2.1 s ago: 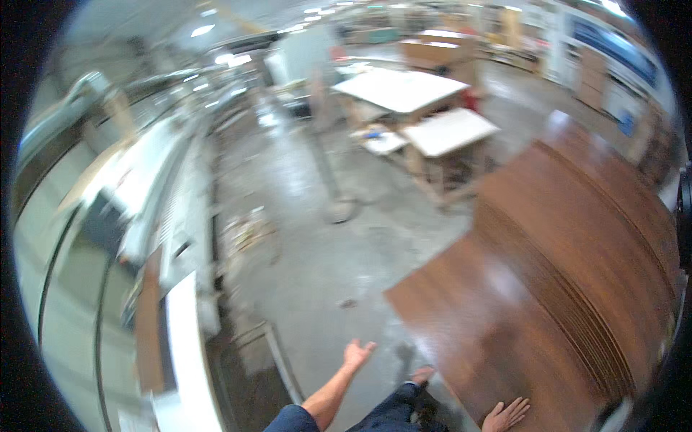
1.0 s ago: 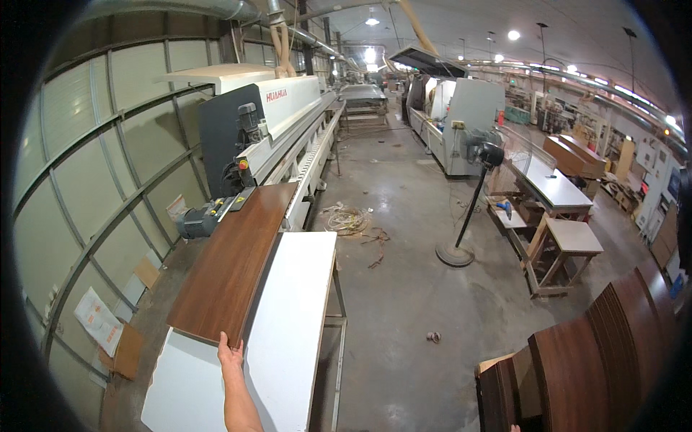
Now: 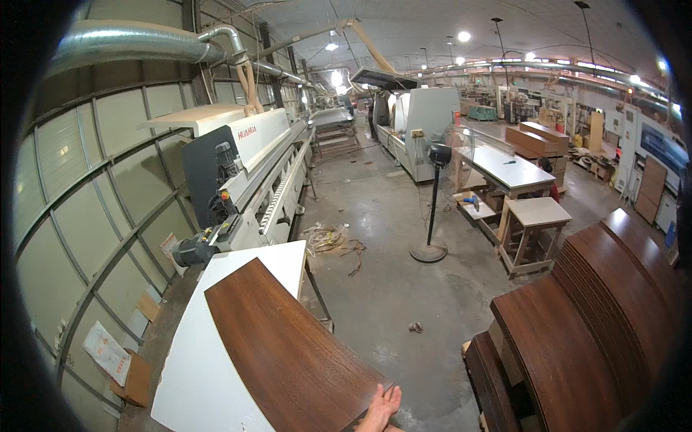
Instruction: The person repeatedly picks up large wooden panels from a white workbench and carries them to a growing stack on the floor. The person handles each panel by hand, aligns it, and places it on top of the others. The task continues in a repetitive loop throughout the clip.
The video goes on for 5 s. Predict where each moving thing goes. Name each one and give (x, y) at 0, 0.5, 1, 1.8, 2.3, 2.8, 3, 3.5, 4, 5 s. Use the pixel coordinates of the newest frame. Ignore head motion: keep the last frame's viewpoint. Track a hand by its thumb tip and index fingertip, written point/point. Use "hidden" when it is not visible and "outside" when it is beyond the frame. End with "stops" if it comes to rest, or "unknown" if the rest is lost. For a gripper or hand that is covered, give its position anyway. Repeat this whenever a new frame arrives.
brown wood-grain panel: (283, 351) (318, 351) (370, 361) (463, 370) (587, 346) (617, 323) (628, 310) (642, 301) (643, 300) (631, 289)
left hand: (377, 386)/(390, 387) (355, 389)/(353, 385) (287, 383)/(283, 386) (365, 351)/(372, 361) (517, 312)/(518, 320) (562, 296)/(566, 301) (573, 288)/(577, 294) (597, 290)/(596, 297) (602, 286)/(597, 296) (567, 246)/(556, 243)
right hand: (370, 419)/(363, 422) (414, 399)/(410, 403) (494, 388)/(489, 394) outside unknown

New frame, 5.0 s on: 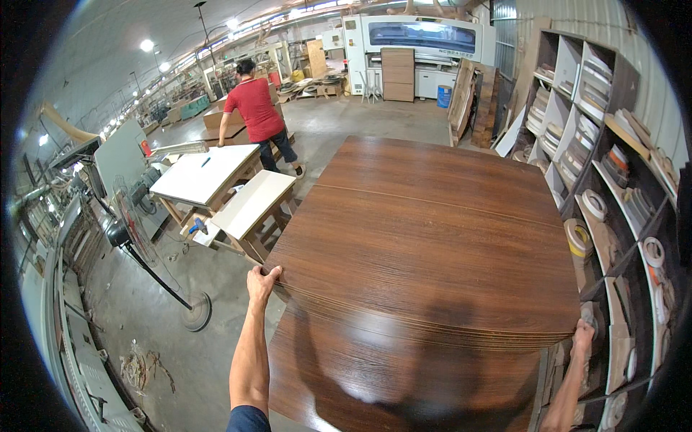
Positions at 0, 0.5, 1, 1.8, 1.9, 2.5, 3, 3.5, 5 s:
brown wood-grain panel: (427, 257) (437, 260) (406, 251) stops
left hand: (279, 269)/(265, 271) (274, 278)/(260, 280) (311, 415)/(317, 416) outside outside outside unknown
right hand: (582, 320)/(579, 330) (581, 322)/(577, 322) (503, 375)/(512, 371) (456, 395)/(469, 383) (438, 407)/(452, 393) outside outside outside outside

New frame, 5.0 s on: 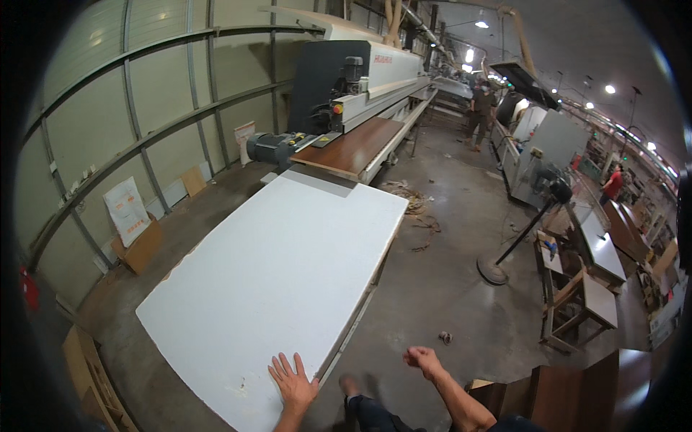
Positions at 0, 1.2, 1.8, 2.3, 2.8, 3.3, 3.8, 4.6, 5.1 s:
brown wood-grain panel: (355, 144) (327, 144) (319, 159) (292, 208) (274, 279) (366, 327) outside hidden outside
left hand: (317, 380)/(295, 357) (315, 378)/(296, 358) (304, 366)/(280, 350) (253, 347)/(263, 345) (235, 370)/(244, 371) (252, 355)/(254, 357) (298, 344)/(294, 342) (510, 388)/(501, 385) (502, 380)/(494, 371)
right hand: (412, 351)/(408, 355) (330, 207)/(326, 214) (310, 236)/(310, 241) (312, 330)/(313, 335) (325, 359)/(325, 365) (366, 358)/(361, 354) outside outside outside

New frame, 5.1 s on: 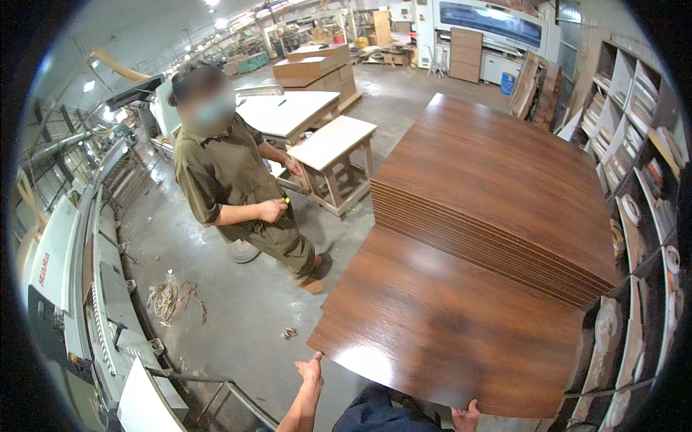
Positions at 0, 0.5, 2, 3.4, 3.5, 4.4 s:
brown wood-grain panel: (443, 329) (450, 304) (499, 296) (488, 278) (489, 279) (497, 286)
left hand: (320, 352)/(306, 356) (347, 328)/(347, 333) (341, 288)/(329, 287) (347, 288)/(330, 291) (347, 288)/(330, 291) (367, 301)/(348, 292)
right hand: (458, 405)/(464, 399) (481, 381)/(471, 378) (557, 376)/(557, 380) (565, 363)/(568, 364) stops

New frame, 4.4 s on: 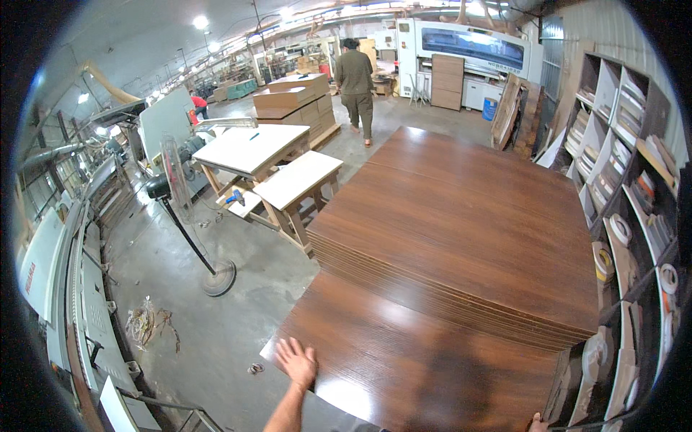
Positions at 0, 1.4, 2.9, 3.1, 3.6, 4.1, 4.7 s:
brown wood-grain panel: (416, 367) outside stops
brown wood-grain panel: (78, 378) (78, 378) hidden hidden hidden outside outside
right hand: (536, 414)/(539, 420) outside outside outside outside outside outside

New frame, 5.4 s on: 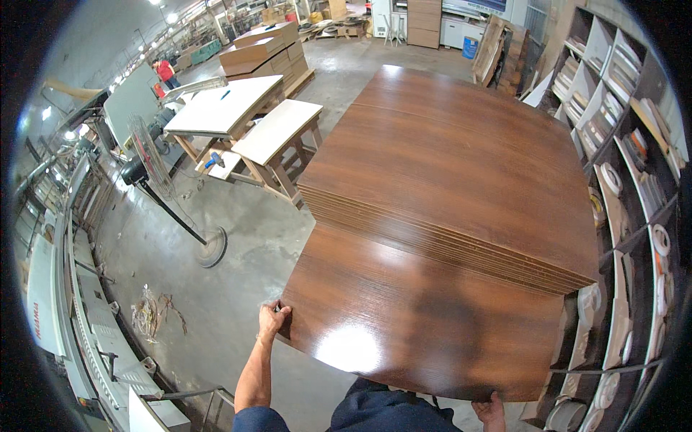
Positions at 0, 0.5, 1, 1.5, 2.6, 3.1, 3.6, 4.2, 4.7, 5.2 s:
brown wood-grain panel: (422, 322) (424, 317) (443, 316) (442, 319) (423, 334) (437, 338) (455, 336) (448, 331) (410, 320) (410, 320)
left hand: (291, 309)/(278, 302) (296, 300)/(282, 294) (290, 292)/(278, 295) (289, 291)/(277, 292) (311, 328)/(322, 322) (338, 392)/(350, 392) outside (302, 425)/(308, 423) outside outside
right hand: (497, 390)/(487, 391) (493, 391)/(485, 392) (549, 366)/(554, 370) (544, 368)/(542, 373) (531, 385)/(520, 376) (523, 384)/(502, 380) (513, 384)/(511, 376) (465, 364)/(470, 363) (467, 393)/(466, 391) (394, 398)/(390, 399)

